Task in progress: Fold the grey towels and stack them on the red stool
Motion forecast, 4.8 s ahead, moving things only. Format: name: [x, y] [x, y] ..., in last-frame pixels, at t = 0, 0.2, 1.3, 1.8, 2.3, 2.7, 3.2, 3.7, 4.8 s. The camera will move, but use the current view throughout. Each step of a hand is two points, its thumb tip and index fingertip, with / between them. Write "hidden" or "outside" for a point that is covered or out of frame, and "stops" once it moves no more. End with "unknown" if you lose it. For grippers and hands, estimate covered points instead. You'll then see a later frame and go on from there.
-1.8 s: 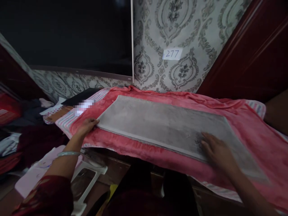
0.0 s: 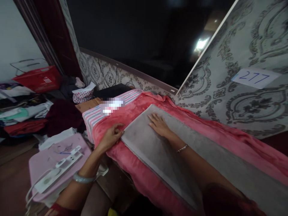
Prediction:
grey towel: [202, 156] [202, 156] [202, 156] [212, 174] [213, 173] [222, 179] [218, 178] [217, 179] [232, 188]
left hand: [126, 131]/[124, 127] [125, 131]/[124, 127] [122, 131]/[122, 127] [131, 127]/[127, 129] [178, 126]/[175, 126] [206, 192]/[210, 195] [210, 185]/[214, 182] [221, 205]/[235, 214] [224, 211]/outside
right hand: [149, 122]/[147, 115] [148, 120]/[147, 113] [156, 133]/[155, 124] [187, 183]/[180, 163] [221, 183]/[201, 162] [243, 183]/[220, 162] [211, 144]/[208, 142] [218, 151]/[216, 143] unknown

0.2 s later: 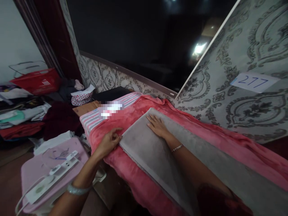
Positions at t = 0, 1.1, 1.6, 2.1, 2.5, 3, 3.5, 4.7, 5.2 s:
grey towel: [202, 157] [202, 157] [214, 181] [215, 180] [225, 187] [220, 186] [220, 187] [237, 197] [231, 194]
left hand: [123, 136]/[123, 131] [121, 136]/[121, 132] [130, 133]/[126, 134] [178, 132]/[175, 132] [209, 204]/[214, 207] [213, 196]/[218, 192] outside outside outside
right hand: [147, 124]/[146, 117] [155, 138]/[154, 128] [189, 193]/[181, 170] [225, 193]/[203, 169] [249, 193]/[223, 169] [213, 150]/[209, 147] [220, 157]/[217, 149] unknown

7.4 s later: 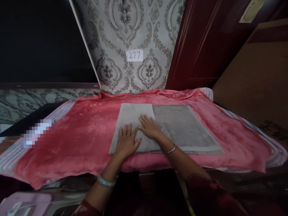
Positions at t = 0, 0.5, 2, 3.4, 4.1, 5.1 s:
grey towel: [161, 127] [161, 127] [161, 127] [161, 127] [153, 128] [146, 130]
left hand: [139, 139]/[137, 129] [139, 141]/[141, 134] [139, 144]/[141, 144] [152, 150]/[154, 139] [157, 149]/[158, 138] [148, 140]/[151, 132]
right hand: [139, 127]/[138, 118] [133, 124]/[128, 118] [126, 110]/[125, 105] [189, 134]/[188, 126] [209, 135]/[208, 135] [179, 112]/[180, 112]

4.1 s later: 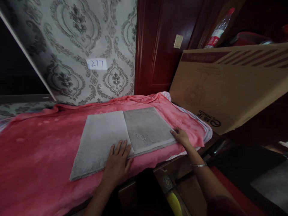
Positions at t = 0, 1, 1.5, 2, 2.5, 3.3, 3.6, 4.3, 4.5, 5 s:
grey towel: [125, 137] [115, 140] [111, 140] [109, 140] [109, 140] [110, 140] [110, 139] [110, 139] [108, 140] [107, 141]
left hand: [131, 157]/[131, 145] [119, 151]/[122, 142] [95, 145]/[96, 142] [99, 135]/[99, 134] [93, 136]/[95, 131] [94, 130]/[96, 121] [93, 141]/[95, 131] [86, 148]/[88, 141] [93, 148]/[95, 144] [108, 156]/[104, 143]
right hand: [171, 131]/[171, 132] [145, 117]/[145, 116] [97, 160]/[89, 156] [127, 139]/[125, 133] [127, 144]/[125, 137] [128, 147]/[126, 139] [128, 147]/[126, 139] [127, 148]/[126, 140] [127, 147]/[126, 140] [110, 138]/[105, 131]

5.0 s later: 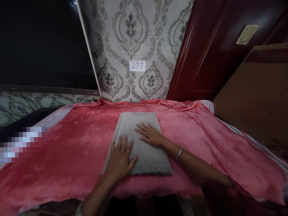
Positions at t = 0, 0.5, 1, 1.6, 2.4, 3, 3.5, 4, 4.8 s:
grey towel: [139, 142] [139, 142] [139, 142] [139, 142] [139, 138] [135, 89] [143, 141] [143, 146] [142, 145]
left hand: [135, 157]/[133, 142] [131, 157]/[132, 146] [131, 161]/[135, 151] [131, 162]/[135, 152] [128, 158]/[131, 150] [116, 145]/[117, 133] [114, 132]/[112, 127] [123, 132]/[119, 133] [141, 133]/[139, 124]
right hand: [139, 139]/[134, 130] [143, 120]/[142, 115] [126, 122]/[123, 117] [131, 115]/[134, 115] [136, 108]/[139, 104] [144, 14]/[166, 12] [174, 125]/[175, 128] [167, 138]/[168, 136] [145, 133]/[144, 123]

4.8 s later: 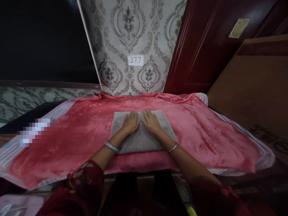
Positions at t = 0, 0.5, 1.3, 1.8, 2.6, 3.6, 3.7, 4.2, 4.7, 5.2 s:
left hand: [139, 122]/[138, 114] [139, 124]/[136, 116] [128, 121]/[123, 115] [121, 121]/[124, 115] [122, 121]/[124, 116] [133, 137]/[130, 127] [133, 137]/[131, 127] [133, 137]/[132, 128] [124, 153]/[124, 141] [123, 153]/[125, 142]
right hand: [143, 121]/[142, 113] [153, 118]/[155, 112] [153, 119]/[155, 113] [132, 119]/[131, 113] [161, 120]/[162, 115] [165, 137]/[165, 128] [169, 137]/[169, 129] [165, 135]/[165, 127] [119, 134]/[114, 126] [135, 119]/[135, 113]

